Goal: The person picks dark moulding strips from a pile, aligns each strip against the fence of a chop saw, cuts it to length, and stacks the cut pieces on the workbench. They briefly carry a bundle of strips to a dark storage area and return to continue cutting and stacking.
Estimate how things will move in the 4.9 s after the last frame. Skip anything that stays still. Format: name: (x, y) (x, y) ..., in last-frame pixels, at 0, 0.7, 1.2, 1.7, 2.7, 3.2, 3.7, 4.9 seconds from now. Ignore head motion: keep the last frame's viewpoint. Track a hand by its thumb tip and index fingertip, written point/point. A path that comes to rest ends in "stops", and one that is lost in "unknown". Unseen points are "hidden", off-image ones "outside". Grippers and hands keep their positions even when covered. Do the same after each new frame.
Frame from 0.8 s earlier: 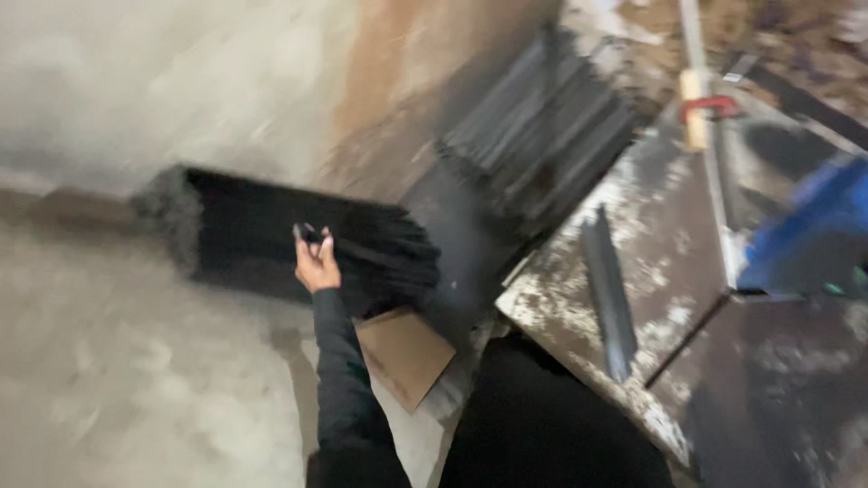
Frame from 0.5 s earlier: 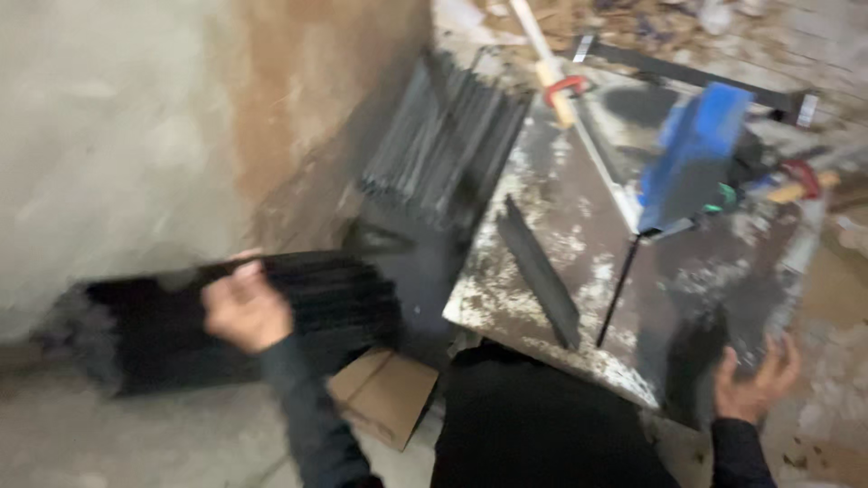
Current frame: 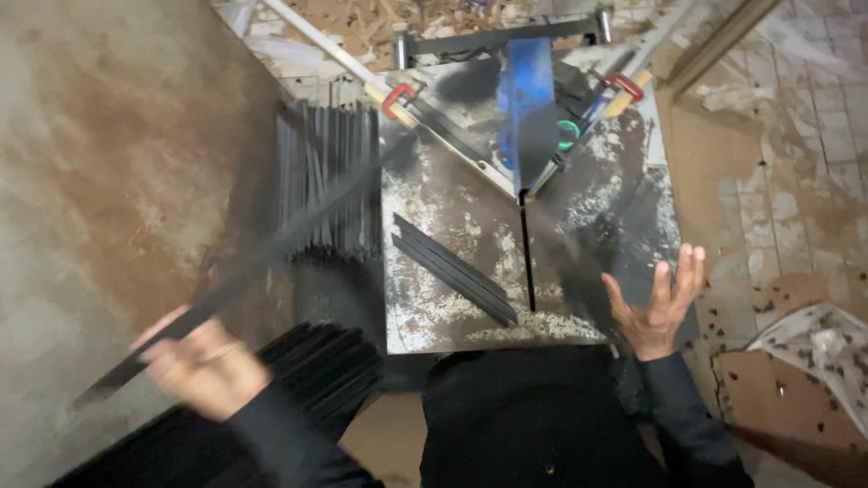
long dark moulding strip: (252, 264) (599, 289) (584, 281) (582, 280) (653, 310) (573, 298) (543, 254) (515, 211)
short dark mitred moulding piece: hidden hidden hidden hidden (462, 159) (452, 248) (443, 227) (443, 227)
left hand: (155, 348)/(145, 342) (465, 183)/(435, 159) (485, 198)/(458, 169) (493, 206)/(457, 172) (475, 186)/(450, 154) (469, 268)/(453, 237) (500, 220)/(473, 189) (488, 182)/(453, 150)
right hand: (612, 274)/(662, 263) (617, 319)/(620, 295) (599, 302)/(599, 287) (591, 303)/(595, 287) (661, 318)/(657, 301) (580, 309)/(588, 290) (622, 331)/(623, 312) (624, 299)/(632, 290)

